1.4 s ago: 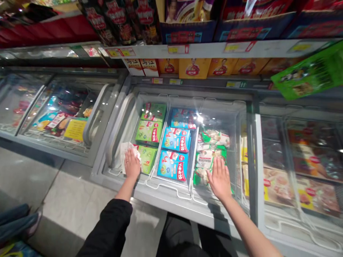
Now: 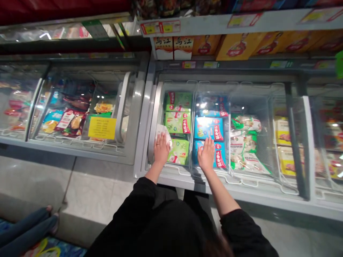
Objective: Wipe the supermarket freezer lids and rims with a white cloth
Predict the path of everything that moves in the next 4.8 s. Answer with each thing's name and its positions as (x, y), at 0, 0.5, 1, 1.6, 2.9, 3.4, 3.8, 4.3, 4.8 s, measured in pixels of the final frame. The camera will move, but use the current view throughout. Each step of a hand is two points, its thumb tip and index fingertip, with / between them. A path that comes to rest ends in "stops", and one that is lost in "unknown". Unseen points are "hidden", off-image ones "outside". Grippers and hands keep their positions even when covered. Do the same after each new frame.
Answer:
white cloth: (162, 136) (162, 133) (155, 120) (151, 143) (127, 104) (104, 131) (79, 122) (97, 102) (59, 102)
left hand: (167, 143)/(166, 134) (161, 134)/(165, 127) (158, 123)/(152, 115) (150, 143)/(151, 135) (127, 106)/(128, 104) (100, 137)/(104, 130) (79, 128)/(79, 120) (94, 109)/(99, 102) (65, 107)/(64, 99)
right hand: (201, 147)/(209, 137) (187, 149)/(195, 141) (170, 143)/(172, 132) (158, 143)/(156, 132) (131, 127)/(130, 116) (111, 124)/(110, 113) stops

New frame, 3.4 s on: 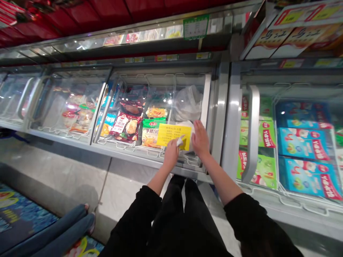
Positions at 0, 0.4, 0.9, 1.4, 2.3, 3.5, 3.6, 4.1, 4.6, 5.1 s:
white cloth: (179, 141) (146, 128) (166, 107) (126, 106) (132, 128) (126, 127) (124, 126) (119, 124) (135, 94) (116, 112)
left hand: (176, 147)/(179, 139) (147, 135)/(146, 126) (161, 115)/(169, 107) (131, 112)/(130, 104) (132, 134)/(136, 127) (105, 121)/(106, 113) stops
right hand: (195, 134)/(194, 121) (178, 131)/(182, 121) (180, 132)/(182, 121) (179, 132)/(181, 121) (177, 132)/(182, 123) (128, 132)/(125, 119) (126, 130)/(121, 117) (118, 133)/(113, 126) (128, 99)/(137, 93) (114, 119)/(111, 111)

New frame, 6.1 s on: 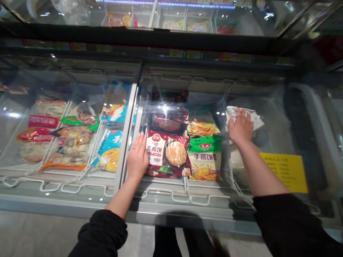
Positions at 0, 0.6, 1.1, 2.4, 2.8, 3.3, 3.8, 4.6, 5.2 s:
white cloth: (244, 119) (196, 129) (237, 139) (174, 168) (157, 127) (144, 180) (187, 189) (221, 190) (285, 199)
left hand: (143, 149)/(147, 134) (144, 149)/(148, 135) (144, 149)/(148, 134) (145, 148)/(149, 134) (126, 169)/(131, 153) (124, 169)/(129, 153) (139, 176)/(143, 162) (192, 187)/(199, 173) unknown
right hand: (230, 118)/(238, 110) (190, 140)/(186, 128) (227, 144)/(229, 131) (166, 178)/(164, 161) (146, 136)/(148, 121) (127, 202)/(126, 190) (179, 200)/(173, 183) (214, 199)/(210, 182) (265, 201)/(275, 185)

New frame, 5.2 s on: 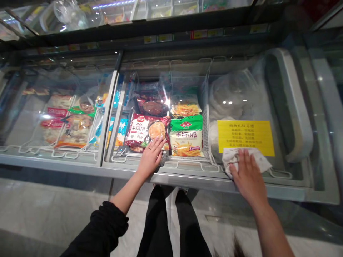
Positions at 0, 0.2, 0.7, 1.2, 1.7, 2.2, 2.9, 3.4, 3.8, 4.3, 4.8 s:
white cloth: (245, 160) (232, 154) (191, 150) (240, 154) (187, 150) (171, 145) (156, 142) (119, 139) (156, 140) (119, 130) (123, 122)
right hand: (229, 164)/(238, 149) (214, 158)/(223, 145) (184, 159)/(183, 145) (223, 155)/(236, 144) (174, 159)/(179, 144) (158, 154)/(164, 140) (173, 158)/(172, 141) (159, 156)/(158, 141) (169, 149)/(166, 137) (178, 144)/(176, 132) (178, 139)/(175, 131)

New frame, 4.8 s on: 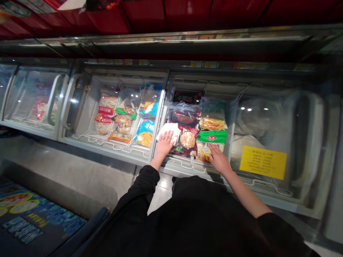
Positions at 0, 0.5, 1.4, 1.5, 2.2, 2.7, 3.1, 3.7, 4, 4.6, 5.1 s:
white cloth: (168, 133) (182, 130) (191, 141) (176, 140) (164, 143) (170, 155) (176, 155) (173, 151) (187, 156) (199, 152) (177, 146)
left hand: (175, 142)/(175, 132) (187, 139)/(186, 129) (189, 151)/(195, 143) (178, 150)/(181, 141) (167, 153)/(171, 144) (166, 165)/(173, 156) (175, 166)/(179, 156) (178, 162)/(178, 150) (185, 165)/(190, 156) (200, 163)/(203, 152) (182, 157)/(181, 146)
right hand: (210, 154)/(207, 146) (206, 142)/(206, 130) (211, 144)/(208, 133) (210, 145)/(208, 133) (205, 166)/(203, 155) (198, 167)/(202, 155) (197, 165)/(201, 154) (202, 168)/(199, 156) (206, 169)/(200, 157) (214, 170)/(211, 158) (224, 173)/(220, 160)

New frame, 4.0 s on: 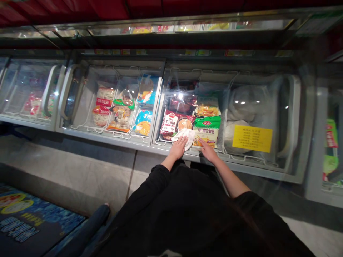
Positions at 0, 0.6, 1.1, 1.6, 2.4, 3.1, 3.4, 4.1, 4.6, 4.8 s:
white cloth: (184, 138) (195, 134) (174, 129) (210, 131) (228, 134) (236, 133) (234, 140) (176, 140) (159, 137) (160, 137)
left hand: (183, 147)/(187, 138) (197, 144)/(199, 133) (179, 139)/(179, 129) (214, 141)/(214, 130) (233, 145)/(230, 134) (240, 145)/(240, 133) (234, 151)/(237, 141) (182, 148)/(178, 139) (162, 144)/(157, 136) (168, 143)/(161, 135)
right hand: (202, 149)/(196, 139) (210, 149)/(206, 139) (219, 151)/(214, 140) (243, 144)/(238, 134) (259, 145)/(256, 134) (260, 146)/(258, 134) (259, 145)/(256, 134) (232, 153)/(228, 142) (203, 154)/(199, 143) (205, 157)/(199, 147)

